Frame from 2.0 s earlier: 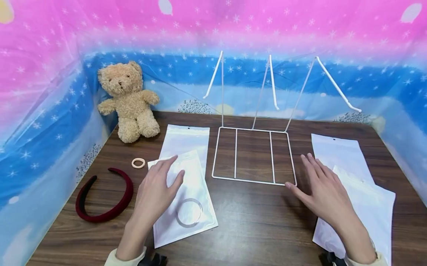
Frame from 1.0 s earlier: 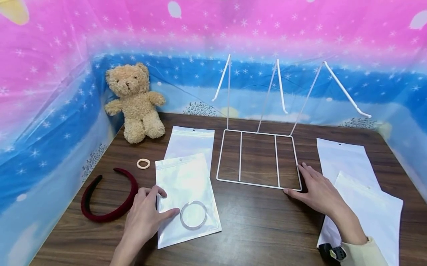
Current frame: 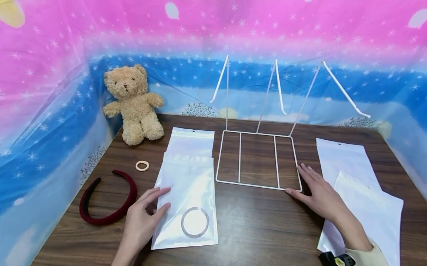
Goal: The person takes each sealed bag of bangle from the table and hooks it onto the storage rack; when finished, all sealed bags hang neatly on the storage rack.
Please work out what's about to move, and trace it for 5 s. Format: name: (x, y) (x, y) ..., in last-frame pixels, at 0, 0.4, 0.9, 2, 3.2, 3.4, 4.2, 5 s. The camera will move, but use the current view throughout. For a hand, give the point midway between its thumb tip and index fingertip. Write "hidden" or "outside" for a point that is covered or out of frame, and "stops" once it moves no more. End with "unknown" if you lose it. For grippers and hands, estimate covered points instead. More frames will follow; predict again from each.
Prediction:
white sealed bag with grayish bangle: (187, 200) (188, 195) (203, 187) (202, 153) (202, 150) (205, 144) (220, 106) (220, 96)
left hand: (169, 194) (168, 191) (176, 184) (177, 154) (174, 152) (179, 144) (202, 105) (201, 101)

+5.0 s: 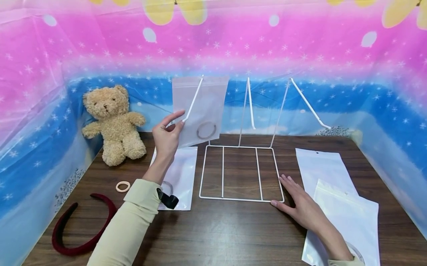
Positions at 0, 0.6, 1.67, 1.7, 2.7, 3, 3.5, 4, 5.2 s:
white sealed bag with grayish bangle: (174, 177) (174, 177) (174, 177) (174, 177) (168, 180) (169, 182) (169, 179) (178, 183) (242, 174)
left hand: (181, 117) (184, 118) (163, 162) (163, 163) (161, 169) (158, 168) (154, 167) (161, 176) (217, 161)

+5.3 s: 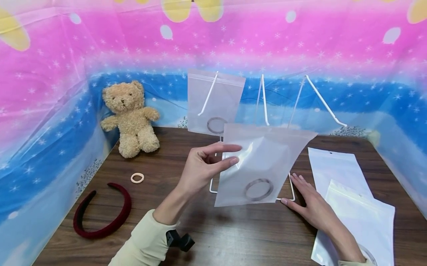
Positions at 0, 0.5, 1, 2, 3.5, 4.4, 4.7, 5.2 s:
white sealed bag with grayish bangle: (258, 164) (257, 160) (256, 156) (256, 119) (258, 109) stops
left hand: (231, 153) (231, 150) (232, 144) (238, 108) (239, 109) (207, 159) (209, 166) (214, 174)

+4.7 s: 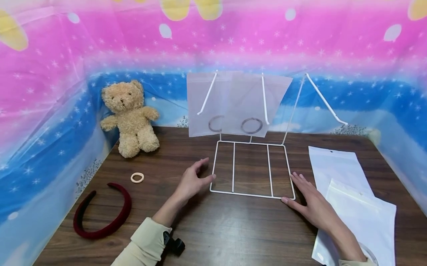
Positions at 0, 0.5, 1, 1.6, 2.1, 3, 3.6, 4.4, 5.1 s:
white sealed bag with grayish bangle: (357, 226) (357, 226) (357, 226) (357, 226) (357, 226) (357, 230) (361, 232) (347, 222) (344, 184)
left hand: (209, 166) (214, 174) stops

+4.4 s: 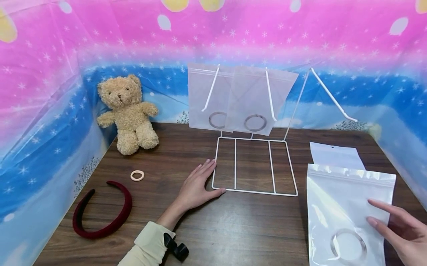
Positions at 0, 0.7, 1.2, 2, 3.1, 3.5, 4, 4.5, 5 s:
white sealed bag with grayish bangle: (349, 218) (349, 182) (349, 167) (339, 153) (309, 116) (305, 113) (299, 111) (302, 109) (302, 109)
right hand: (361, 205) (366, 177) (365, 160) (351, 146) (323, 109) (318, 111) (316, 112) (344, 124) (353, 163)

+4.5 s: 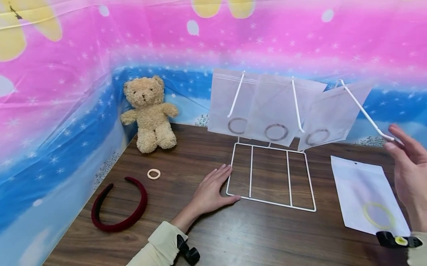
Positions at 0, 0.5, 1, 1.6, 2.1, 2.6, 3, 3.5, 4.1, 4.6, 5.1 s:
white sealed bag with yellow bangle: (368, 196) (368, 196) (370, 198) (371, 200) (375, 194) (383, 188) (385, 188) (387, 193) (359, 196) (319, 190) (310, 177)
right hand: (375, 138) (382, 181) (374, 189) (369, 190) (377, 183) (387, 183) (391, 187) (393, 194) (368, 198) (331, 195) (322, 183)

